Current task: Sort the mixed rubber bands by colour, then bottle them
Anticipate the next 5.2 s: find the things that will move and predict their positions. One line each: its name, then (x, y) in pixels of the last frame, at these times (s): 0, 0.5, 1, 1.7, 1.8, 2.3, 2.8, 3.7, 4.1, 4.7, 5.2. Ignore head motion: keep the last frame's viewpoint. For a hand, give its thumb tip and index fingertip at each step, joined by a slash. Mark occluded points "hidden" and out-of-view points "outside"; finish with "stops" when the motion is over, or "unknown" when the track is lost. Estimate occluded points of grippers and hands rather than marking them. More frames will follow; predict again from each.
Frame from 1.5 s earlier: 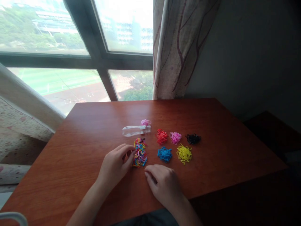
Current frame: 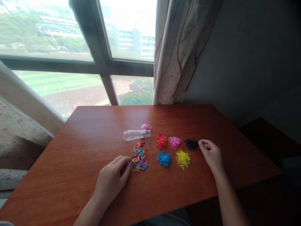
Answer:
blue rubber band: (145, 168) (145, 168) (145, 168) (145, 168) (145, 168) (159, 162) (163, 161) hidden hidden hidden hidden
left hand: (130, 164)/(131, 164) (130, 164)/(132, 164) (131, 166)/(133, 166) (141, 170)/(144, 170) (140, 170)/(143, 169) (155, 163)/(156, 167) (159, 164)/(161, 164) (128, 175)/(131, 174) (129, 174)/(133, 172) (129, 174)/(132, 173) (132, 173)/(135, 170)
right hand: (199, 142)/(199, 143) (200, 142)/(198, 142) (160, 173)/(155, 173) (154, 178)/(149, 181) (154, 178)/(149, 181) (155, 180)/(151, 186) (154, 181)/(150, 185) (163, 174)/(156, 171) (152, 177)/(145, 176) stops

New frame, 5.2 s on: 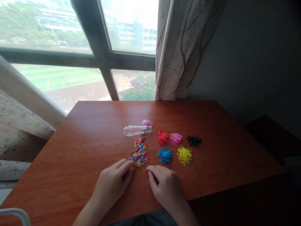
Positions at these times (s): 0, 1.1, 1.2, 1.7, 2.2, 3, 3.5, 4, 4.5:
red rubber band: (135, 166) (139, 167) (139, 166) (161, 133) hidden hidden hidden hidden hidden
yellow rubber band: hidden (138, 170) (138, 170) (138, 170) (138, 170) (136, 175) (185, 160) hidden hidden
left hand: (132, 168)/(135, 165) (134, 169)/(136, 168) (134, 167)/(137, 166) (158, 135)/(158, 137) (148, 140)/(149, 141) (128, 165)/(131, 164) (129, 166)/(132, 164) (129, 166)/(132, 164) (131, 168)/(134, 167)
right hand: (152, 172)/(146, 172) (152, 172)/(146, 172) (152, 172)/(146, 172) (152, 172)/(146, 172) (152, 172)/(146, 173) (143, 176)/(141, 180) (188, 163)/(186, 163) (193, 162)/(191, 162) (161, 172)/(157, 174)

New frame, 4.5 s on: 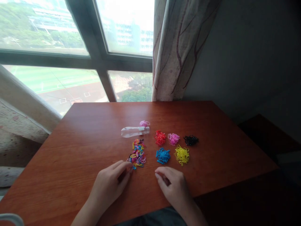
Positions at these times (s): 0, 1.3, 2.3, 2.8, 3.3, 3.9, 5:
blue rubber band: (134, 167) (155, 159) hidden hidden hidden hidden hidden
left hand: (129, 170)/(132, 169) (150, 158)/(151, 160) (135, 161)/(138, 161) (129, 169)/(132, 169) (130, 169)/(133, 167) stops
right hand: (159, 173)/(155, 175) (154, 176)/(150, 179) (158, 172)/(152, 173) (149, 171)/(145, 169) (144, 170)/(141, 172) stops

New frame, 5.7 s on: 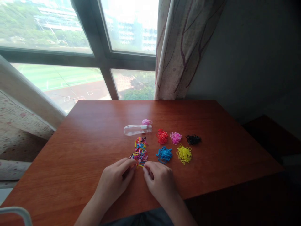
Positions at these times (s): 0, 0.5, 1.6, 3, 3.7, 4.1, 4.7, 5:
yellow rubber band: (140, 166) (185, 157) hidden hidden hidden hidden hidden hidden
blue rubber band: (142, 165) (142, 165) (143, 163) (159, 155) hidden hidden hidden hidden
yellow rubber band: hidden hidden hidden hidden (134, 166) (134, 165) (157, 165) (188, 158)
left hand: (132, 167)/(136, 166) (132, 167)/(136, 167) (137, 166)/(140, 165) (153, 157)/(152, 159) (128, 166)/(130, 164) stops
right hand: (147, 168)/(145, 172) (188, 161)/(186, 160) (151, 179)/(148, 184) (152, 179)/(148, 183) (146, 175)/(142, 175) (138, 173)/(136, 172) (163, 165)/(160, 168) (191, 160)/(189, 160)

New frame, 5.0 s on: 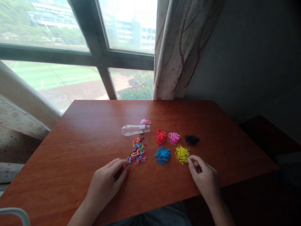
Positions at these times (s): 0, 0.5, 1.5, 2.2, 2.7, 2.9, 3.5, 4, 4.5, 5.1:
black rubber band: hidden hidden hidden hidden (141, 170) (143, 170) (198, 140) (195, 140) hidden hidden
left hand: (126, 168)/(129, 166) (126, 167)/(129, 165) (129, 162)/(131, 161) (131, 171)/(137, 166) (133, 173)/(142, 169) stops
right hand: (190, 160)/(188, 160) (185, 161)/(183, 160) (148, 172)/(145, 176) (146, 173)/(143, 165) (147, 173)/(142, 171) (149, 172)/(145, 172) (201, 140)/(200, 141) (198, 143)/(197, 141) (160, 171)/(155, 170) (155, 174)/(149, 175)

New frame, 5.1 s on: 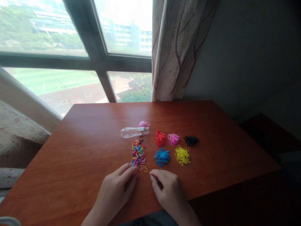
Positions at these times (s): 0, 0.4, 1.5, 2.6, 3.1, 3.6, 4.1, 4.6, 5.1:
pink rubber band: hidden hidden (140, 164) (178, 136) hidden hidden hidden hidden hidden
yellow rubber band: (145, 169) (145, 169) (145, 169) (145, 169) (145, 169) (145, 169) (144, 167) (141, 163) hidden
left hand: (134, 174)/(139, 171) (138, 170)/(141, 167) (138, 168)/(139, 167) (177, 138)/(175, 138) (179, 137)/(177, 138) (152, 144)/(153, 145) (124, 167)/(125, 166) (126, 169)/(128, 168) (129, 170)/(130, 169)
right hand: (155, 177)/(149, 177) (154, 176)/(149, 178) (154, 177)/(149, 178) (154, 176)/(149, 178) (154, 176)/(149, 178) (154, 176)/(149, 179) (151, 174)/(145, 172) (148, 172)/(142, 167) (142, 169)/(138, 170)

